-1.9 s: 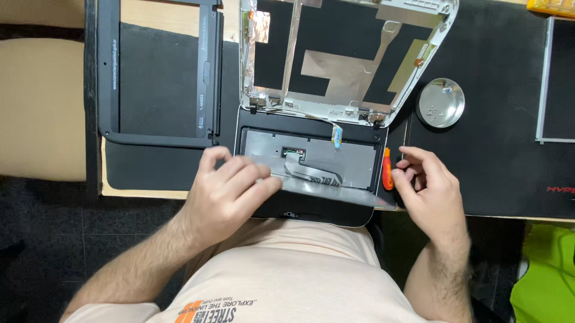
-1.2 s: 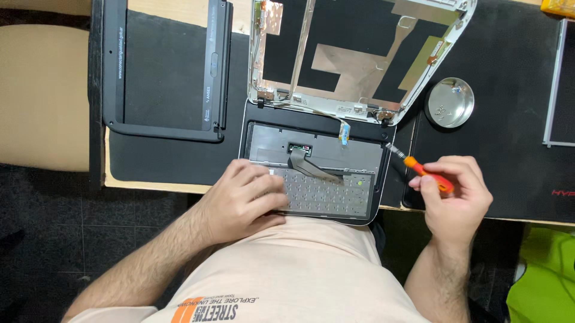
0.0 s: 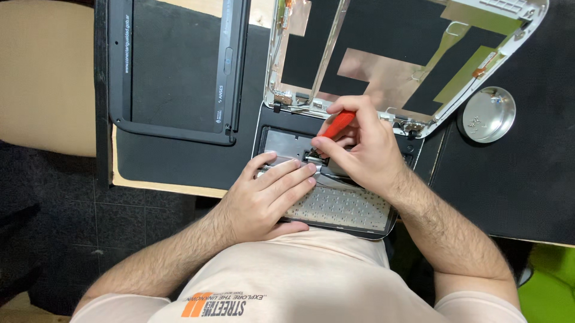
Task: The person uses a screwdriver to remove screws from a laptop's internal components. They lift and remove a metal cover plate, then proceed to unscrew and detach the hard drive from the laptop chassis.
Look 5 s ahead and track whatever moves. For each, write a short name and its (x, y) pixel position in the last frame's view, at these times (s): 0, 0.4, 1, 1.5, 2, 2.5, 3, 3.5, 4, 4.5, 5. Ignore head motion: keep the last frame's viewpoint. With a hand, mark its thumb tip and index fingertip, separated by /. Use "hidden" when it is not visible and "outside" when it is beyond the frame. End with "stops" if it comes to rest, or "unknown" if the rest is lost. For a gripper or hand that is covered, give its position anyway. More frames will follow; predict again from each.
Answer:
orange-handled screwdriver: (332, 129) (335, 127) (349, 128) (352, 137) (355, 131) (432, 157) (442, 164) stops
laptop keyboard: (325, 203) (326, 203) (329, 204) (328, 202) (329, 203) (329, 207) (330, 211) (326, 215) (309, 202) (188, 118) (171, 95)
left hand: (313, 229)/(316, 180) (314, 230)/(317, 181) (315, 231)/(315, 182) (314, 229)/(316, 182) (314, 231)/(316, 188) (306, 231)/(310, 197) (305, 233)/(313, 193) (308, 236)/(314, 198) (283, 230)/(275, 190) (194, 166)/(146, 157) (241, 160)/(204, 131)
right hand: (321, 139)/(334, 109) (321, 135)/(334, 111) (330, 135)/(346, 112) (336, 139)/(353, 122) (336, 136)/(353, 113) (411, 163)/(447, 129) (428, 166)/(447, 143) (391, 205)/(401, 181) (392, 203)/(418, 165) (388, 185)/(393, 181) (368, 193)/(375, 184)

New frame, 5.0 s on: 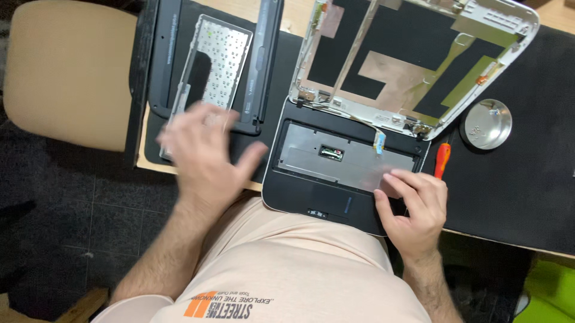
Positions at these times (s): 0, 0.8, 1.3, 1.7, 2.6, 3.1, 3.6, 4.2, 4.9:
grey metal cover plate: (346, 159) (346, 159) (346, 159) (349, 163) (347, 162) (347, 162) (350, 163) (348, 159) (367, 169)
left hand: (265, 146)/(234, 117) (325, 202)/(322, 165) (339, 184)/(325, 135) (344, 163)/(324, 135) (337, 150)/(302, 127) (340, 152)/(309, 132) (340, 149)/(310, 132) (333, 146)/(310, 132) (321, 150)/(323, 157)
right hand: (379, 186)/(386, 177) (366, 204)/(371, 178) (365, 195)/(386, 170) (366, 176)/(388, 154) (371, 169)/(399, 148) (379, 182)/(412, 150) (377, 183)/(410, 150) (380, 186)/(419, 147) (412, 179)/(421, 163)

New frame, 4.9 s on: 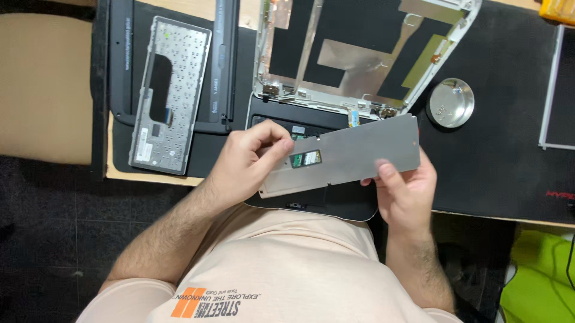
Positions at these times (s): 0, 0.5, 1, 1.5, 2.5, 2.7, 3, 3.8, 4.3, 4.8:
laptop keyboard: (171, 95) (171, 95) (171, 95) (171, 95) (176, 94) (175, 92) (179, 92) (162, 92) (166, 75) (170, 58)
grey metal cover plate: (338, 156) (282, 154) (168, 123) (149, 98) (155, 84) (154, 82) (162, 82) (150, 92) hidden hidden
left hand: (289, 142)/(292, 149) (235, 185)/(240, 178) (150, 172)/(151, 149) (130, 158)/(142, 146) (173, 149)/(153, 125) (184, 143)/(147, 114) (196, 154)/(159, 121) (144, 164)/(143, 156) (153, 135)/(155, 142) (152, 133)/(139, 112)
right hand: (383, 161)/(390, 145) (323, 148)/(335, 135) (202, 129)/(205, 86) (187, 76)/(186, 61) (180, 110)/(171, 88) (180, 120)/(173, 95) (188, 124)/(173, 94) (142, 88)/(140, 86) (224, 205)/(202, 177) (298, 211)/(295, 200)

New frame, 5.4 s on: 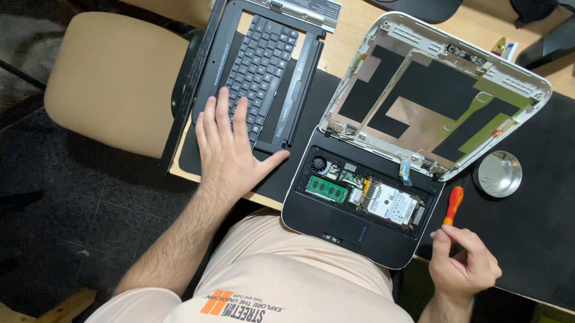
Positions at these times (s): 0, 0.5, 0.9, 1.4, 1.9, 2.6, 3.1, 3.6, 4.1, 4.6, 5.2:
orange-handled screwdriver: (452, 208) (452, 208) (452, 208) (458, 204) (460, 199) (474, 209) (466, 210) (461, 211) (457, 204) (468, 212) (470, 208)
left hand: (288, 153)/(242, 97) (261, 144)/(233, 104) (264, 136)/(240, 99) (263, 132)/(247, 100) (332, 180)/(328, 163) (329, 177)/(327, 168) (329, 177)/(326, 171) stops
right hand: (442, 227)/(448, 226) (453, 228)/(455, 227) (452, 226)/(454, 226) (456, 219)/(454, 219) (455, 200)/(466, 203) (456, 199)/(510, 196) (450, 198)/(494, 195) (455, 210)/(487, 198) (461, 209)/(485, 198) (494, 224)/(488, 204) (509, 220)/(486, 186)

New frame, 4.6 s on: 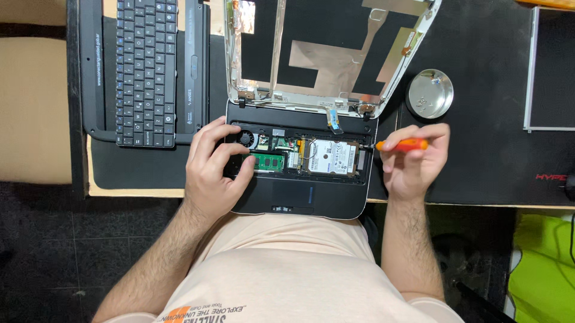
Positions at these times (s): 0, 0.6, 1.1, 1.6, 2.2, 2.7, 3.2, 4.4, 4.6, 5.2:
right hand: (422, 150)/(418, 132) (433, 142)/(410, 115) (430, 148)/(416, 122) (414, 139)/(404, 120) (410, 136)/(404, 112) (408, 139)/(422, 108) (390, 136)/(426, 118) (392, 130)/(399, 120) (391, 131)/(398, 121) (386, 132)/(394, 123)

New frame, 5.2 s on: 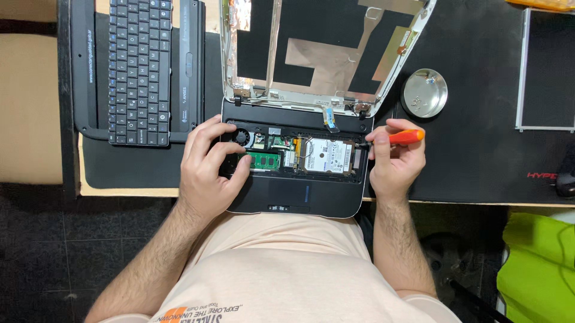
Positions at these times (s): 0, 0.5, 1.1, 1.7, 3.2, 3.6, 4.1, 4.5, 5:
orange-handled screwdriver: (397, 138) (389, 139) (381, 140) (395, 141) (485, 116) (406, 160) (386, 168) (381, 173) (382, 176)
right hand: (381, 131)/(390, 122) (379, 142)/(417, 120) (371, 141)/(391, 133) (385, 136)/(384, 135) (461, 101)/(466, 105) (371, 163)/(440, 142) (358, 169)/(406, 152) (359, 172)/(401, 161) (395, 188)/(385, 175)

